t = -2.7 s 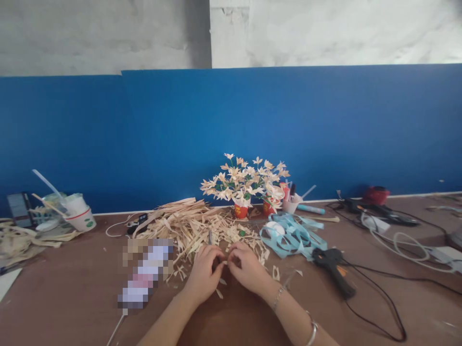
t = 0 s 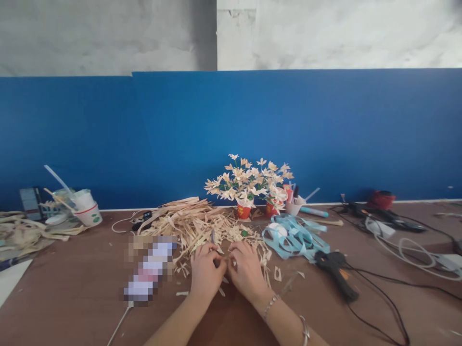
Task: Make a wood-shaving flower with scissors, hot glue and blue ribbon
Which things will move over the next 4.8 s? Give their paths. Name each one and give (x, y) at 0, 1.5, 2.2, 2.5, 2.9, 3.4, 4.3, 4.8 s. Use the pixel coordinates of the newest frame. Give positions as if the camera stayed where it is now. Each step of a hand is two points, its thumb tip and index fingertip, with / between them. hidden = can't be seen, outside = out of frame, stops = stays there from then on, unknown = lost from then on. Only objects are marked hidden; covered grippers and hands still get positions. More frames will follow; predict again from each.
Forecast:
left hand: (220, 260)/(221, 266) (221, 260)/(230, 257) (224, 256)/(226, 259) (224, 257)/(226, 261) stops

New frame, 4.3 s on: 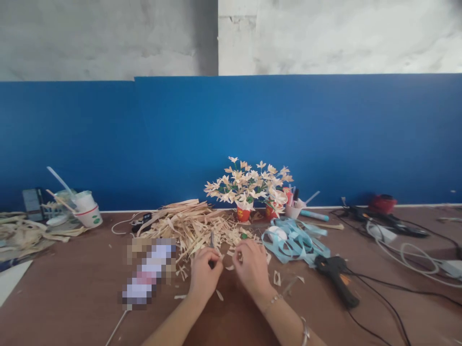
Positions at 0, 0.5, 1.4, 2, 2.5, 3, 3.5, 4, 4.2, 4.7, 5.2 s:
black-handled scissors: (213, 245) (213, 245) (213, 245) (210, 247) (215, 246) (227, 235) (222, 267) stops
long wood-shaving strip: (226, 257) (225, 256) (210, 247) (203, 242) (204, 244) (206, 245) (208, 247) (206, 246) (206, 246) (206, 245) (201, 244)
left hand: (218, 258)/(220, 265) (221, 262)/(223, 266) (212, 246)/(212, 249) (205, 240)/(206, 242) (206, 241)/(207, 244) unknown
right hand: (238, 253)/(234, 256) (230, 259)/(228, 263) (227, 256)/(221, 260) (212, 258)/(212, 257) (215, 252)/(216, 241) (224, 239)/(229, 229) (215, 274)/(221, 264) (216, 276)/(221, 265) stops

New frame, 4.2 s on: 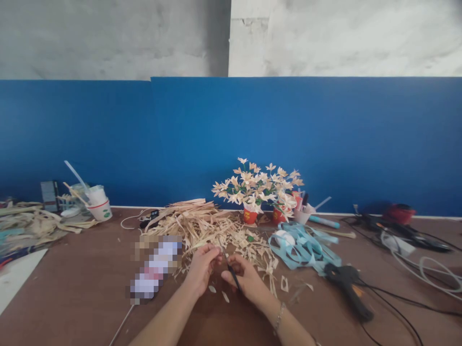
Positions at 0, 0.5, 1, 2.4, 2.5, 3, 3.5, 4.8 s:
black-handled scissors: (230, 269) (231, 270) (232, 270) (232, 271) (232, 271) (240, 267) (243, 259) (233, 266)
long wood-shaving strip: (213, 246) (213, 245) (208, 243) (205, 246) (205, 246) (208, 249) (228, 261) (211, 243)
left hand: (222, 250)/(220, 252) (222, 250)/(219, 252) (222, 249)/(219, 252) (218, 253)/(215, 255) (218, 254)/(215, 256) (219, 260)/(217, 259) (234, 264)/(230, 266) (221, 248)/(220, 251)
right hand: (222, 277)/(227, 267) (222, 277)/(228, 269) (222, 277)/(229, 268) (224, 284)/(231, 275) (224, 284)/(231, 276) (229, 274)/(235, 263) (232, 262)/(238, 254) (226, 274)/(227, 271)

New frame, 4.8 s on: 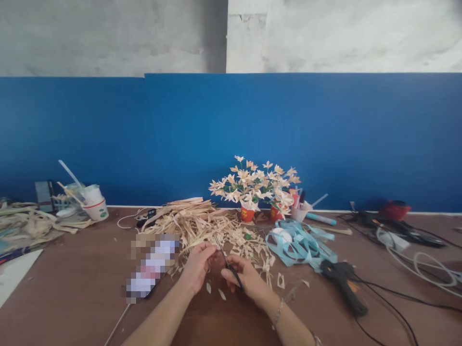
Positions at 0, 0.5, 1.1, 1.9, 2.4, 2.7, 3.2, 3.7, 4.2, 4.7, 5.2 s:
black-handled scissors: (228, 264) (228, 264) (227, 265) (229, 270) (232, 276) (240, 265) (228, 244) stops
long wood-shaving strip: (208, 241) (204, 240) (204, 243) (200, 244) (201, 249) (207, 252) (218, 263) hidden hidden hidden hidden
wood-shaving petal: (222, 294) (222, 294) (222, 294) (222, 294) (222, 294) (222, 294) (222, 294) (222, 296) (226, 266) (230, 263) (228, 257)
left hand: (218, 247)/(217, 249) (218, 247)/(216, 250) (217, 247)/(216, 249) (215, 253)/(213, 254) (214, 261)/(211, 262) (218, 262)/(217, 265) (219, 269)/(226, 267) (221, 295)/(222, 292) (222, 269)/(225, 268) (228, 264)/(230, 267) (227, 260)/(227, 262)
right hand: (222, 272)/(223, 269) (222, 272)/(223, 269) (221, 273)/(222, 271) (222, 280)/(225, 279) (227, 288)/(228, 287) (231, 271)/(233, 263) (230, 252)/(230, 249) (226, 246)/(224, 241) (232, 267)/(228, 271) (234, 259)/(234, 268) (231, 259)/(230, 262)

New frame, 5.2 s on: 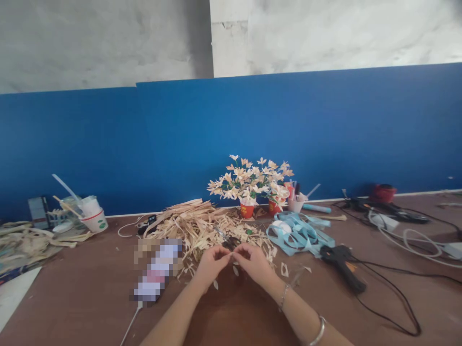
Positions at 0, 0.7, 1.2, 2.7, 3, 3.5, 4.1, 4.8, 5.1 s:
wood-shaving petal: (232, 253) (233, 254) (232, 252) (232, 254) (225, 252) (232, 254) (222, 251) hidden hidden
wood-shaving petal: (216, 284) (216, 284) (216, 284) (216, 284) (216, 284) (218, 284) (221, 284) (231, 260) (232, 258)
left hand: (231, 256)/(231, 258) (229, 255)/(231, 260) (229, 253)/(230, 256) (229, 256)/(230, 262) (223, 252)/(225, 255) (226, 255)/(228, 262) (221, 251)/(224, 256) (226, 261)/(233, 261) (229, 260)/(232, 266)
right hand: (235, 255)/(234, 258) (238, 256)/(237, 260) (238, 252)/(234, 253) (236, 256)/(235, 261) (240, 254)/(238, 258) (240, 255)/(238, 260) (223, 289)/(223, 290) (236, 261)/(234, 264) (237, 260)/(235, 264)

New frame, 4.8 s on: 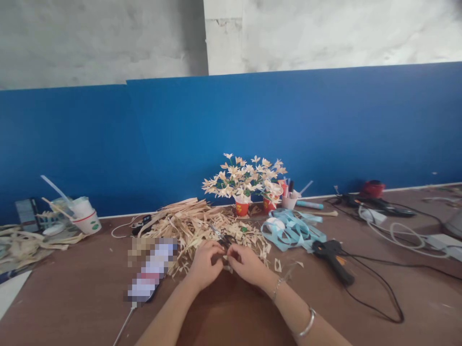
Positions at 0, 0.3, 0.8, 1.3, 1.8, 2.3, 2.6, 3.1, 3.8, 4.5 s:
black-handled scissors: (223, 237) (223, 237) (223, 237) (223, 237) (223, 237) (223, 237) (221, 241) (221, 232) (215, 235) (210, 230)
left hand: (220, 259)/(227, 258) (224, 257)/(226, 263) (218, 250)/(221, 255) (223, 250)/(225, 254) (202, 239)/(203, 244) (190, 239)/(198, 232) (187, 238)/(193, 229) (194, 245)/(200, 236) (198, 246)/(204, 241) (199, 246)/(205, 242)
right hand: (231, 258)/(228, 262) (231, 257)/(230, 261) (239, 251)/(238, 254) (230, 251)/(229, 255) (234, 260)/(230, 265) (234, 247)/(229, 249) (228, 244)/(226, 241) (230, 240)/(225, 234) (221, 241)/(218, 238) (215, 238)/(212, 236)

